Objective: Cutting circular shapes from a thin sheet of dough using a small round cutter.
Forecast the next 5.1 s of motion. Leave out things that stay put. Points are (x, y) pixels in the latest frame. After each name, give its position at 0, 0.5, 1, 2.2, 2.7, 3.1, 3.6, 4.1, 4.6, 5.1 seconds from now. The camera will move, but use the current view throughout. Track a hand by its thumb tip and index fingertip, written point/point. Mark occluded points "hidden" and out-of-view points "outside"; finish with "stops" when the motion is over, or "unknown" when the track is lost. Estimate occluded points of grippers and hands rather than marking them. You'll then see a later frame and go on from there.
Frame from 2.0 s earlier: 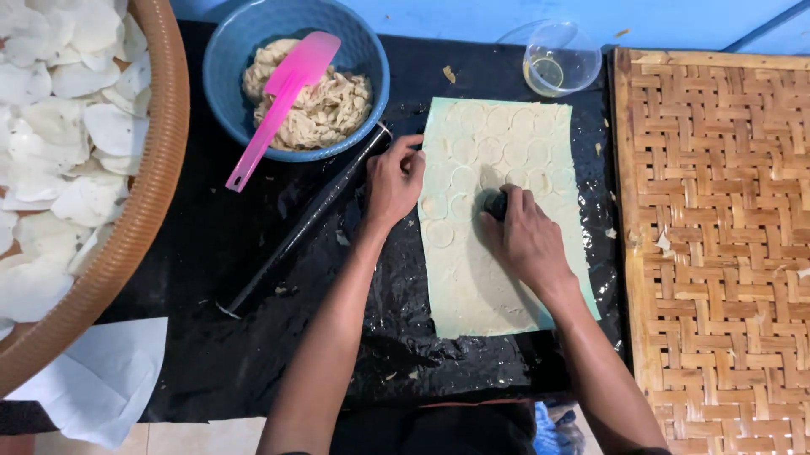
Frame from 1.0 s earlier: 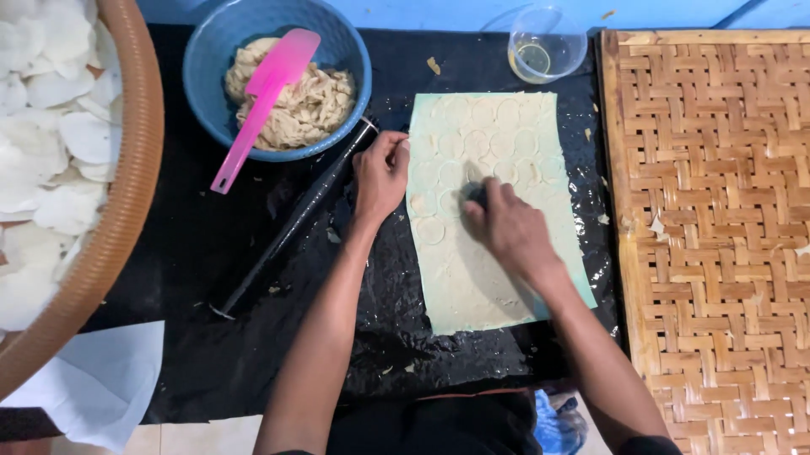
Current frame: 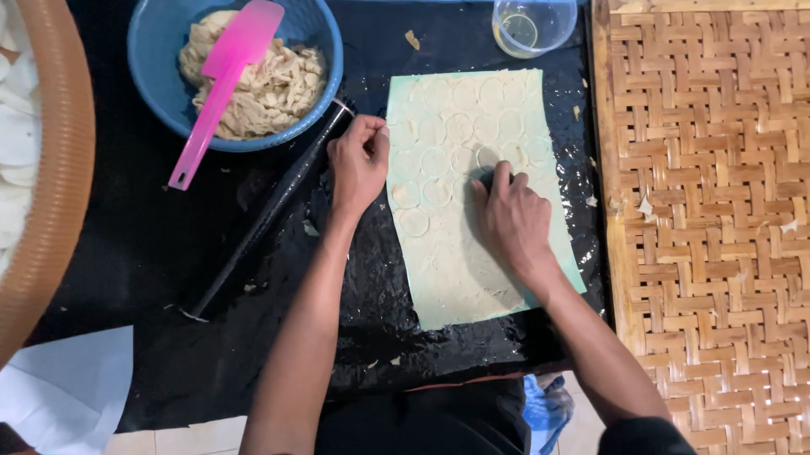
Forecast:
small dark round cutter: (487, 178) (523, 175) (513, 174) (540, 175) (541, 178) (442, 219) (434, 212) (441, 211) (465, 214) (465, 210)
right hand: (475, 181)/(503, 180) (513, 175)/(535, 162) (503, 175)/(534, 173) (526, 180)/(553, 171) (520, 181)/(547, 169) (429, 231)/(453, 207) (414, 225)/(441, 203) (433, 219)/(461, 203) (450, 224)/(477, 204) (447, 216)/(474, 205)

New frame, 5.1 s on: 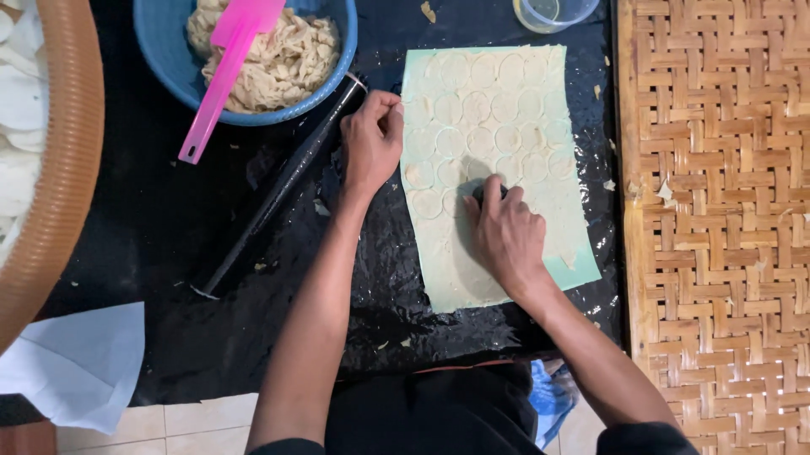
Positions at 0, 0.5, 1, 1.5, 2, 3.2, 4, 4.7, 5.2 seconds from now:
small dark round cutter: (485, 195) (487, 194) (529, 202) (513, 196) (561, 189) (584, 193) (588, 184) (542, 269) (433, 220)
pale green sheet spread with dough: (492, 177) (493, 177) (496, 183) (494, 181) (493, 180) (492, 179) (490, 177) (491, 164) (485, 157)
left hand: (400, 106)/(396, 106) (401, 107)/(397, 107) (402, 109)/(399, 109) (402, 107)/(399, 110) (403, 106)/(401, 107) (402, 107)/(400, 108) (401, 106)/(398, 106) (395, 103)/(377, 67) (395, 101)/(371, 64)
right hand: (467, 200)/(495, 190) (465, 203)/(495, 189) (516, 206)/(546, 186) (502, 196)/(528, 194) (545, 192)/(568, 183) (572, 197)/(603, 180) (570, 187)/(598, 182) (529, 268)/(557, 274) (419, 233)/(446, 202)

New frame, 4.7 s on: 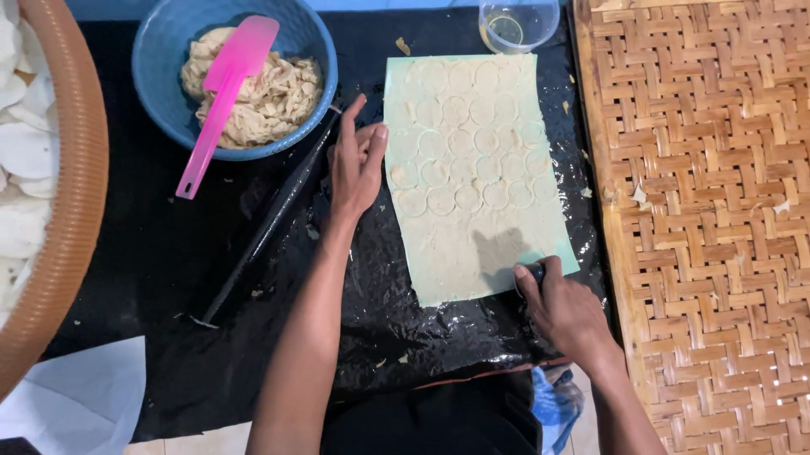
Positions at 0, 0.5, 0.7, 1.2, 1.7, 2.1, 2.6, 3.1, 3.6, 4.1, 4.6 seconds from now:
small dark round cutter: (533, 273) (424, 233) (409, 226) (410, 221) (445, 216) (440, 222) (444, 216) (444, 216) (473, 221) (470, 221) (486, 221)
right hand: (520, 273)/(548, 277) (411, 247)/(435, 215) (393, 242)/(418, 215) (394, 234)/(422, 215) (432, 225)/(453, 203) (429, 236)/(453, 210) (426, 231)/(449, 212) (438, 227)/(454, 207) (456, 227)/(486, 212) (459, 228)/(483, 210) (475, 230)/(499, 214)

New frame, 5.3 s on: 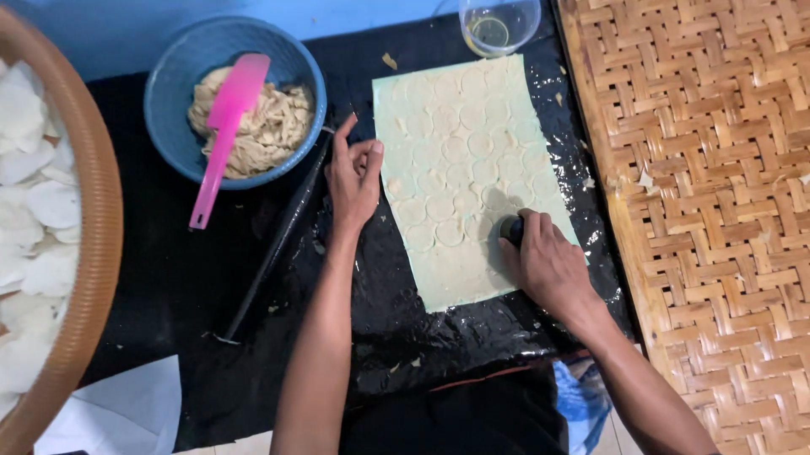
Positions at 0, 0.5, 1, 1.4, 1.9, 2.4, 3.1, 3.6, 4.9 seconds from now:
small dark round cutter: (511, 229) (505, 220) (503, 221) (552, 213) (537, 213) (534, 215) (539, 275) (472, 262) (427, 251)
left hand: (379, 145)/(354, 117) (377, 149)/(354, 121) (376, 149)/(353, 122) (376, 148)/(353, 120) (376, 148)/(352, 121) (375, 147)/(352, 120) (387, 159)/(387, 148) (392, 156)/(382, 135) (392, 158)/(379, 140)
right hand: (501, 242)/(525, 215) (489, 225)/(518, 218) (485, 230)/(510, 215) (542, 217)/(568, 198) (518, 217)/(550, 216) (517, 221)/(546, 212) (530, 271)/(553, 272) (457, 272)/(481, 244) (415, 261)/(435, 234)

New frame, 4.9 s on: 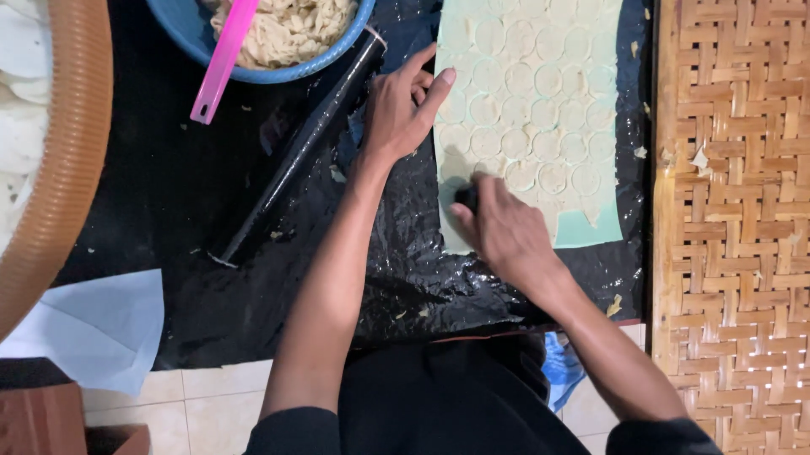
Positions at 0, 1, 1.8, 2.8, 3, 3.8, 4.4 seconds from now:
small dark round cutter: (467, 198) (462, 227) (490, 197) (496, 230) (494, 228) (521, 218) (518, 205)
right hand: (452, 207)/(478, 181) (442, 242)/(471, 211) (471, 204)/(503, 185) (481, 243)/(506, 213) (474, 237)/(507, 224) (509, 226)/(532, 202) (500, 219)/(525, 196)

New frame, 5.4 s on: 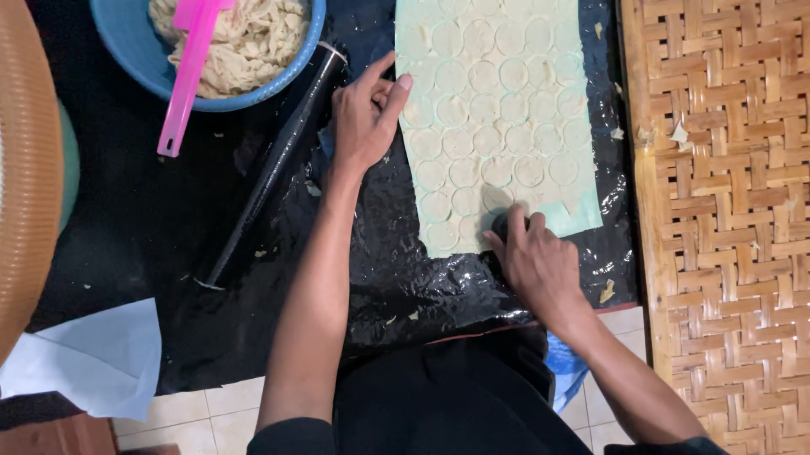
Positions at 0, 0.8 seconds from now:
small dark round cutter: (505, 225) (554, 197)
right hand: (488, 236)/(522, 209) (539, 207)/(566, 179)

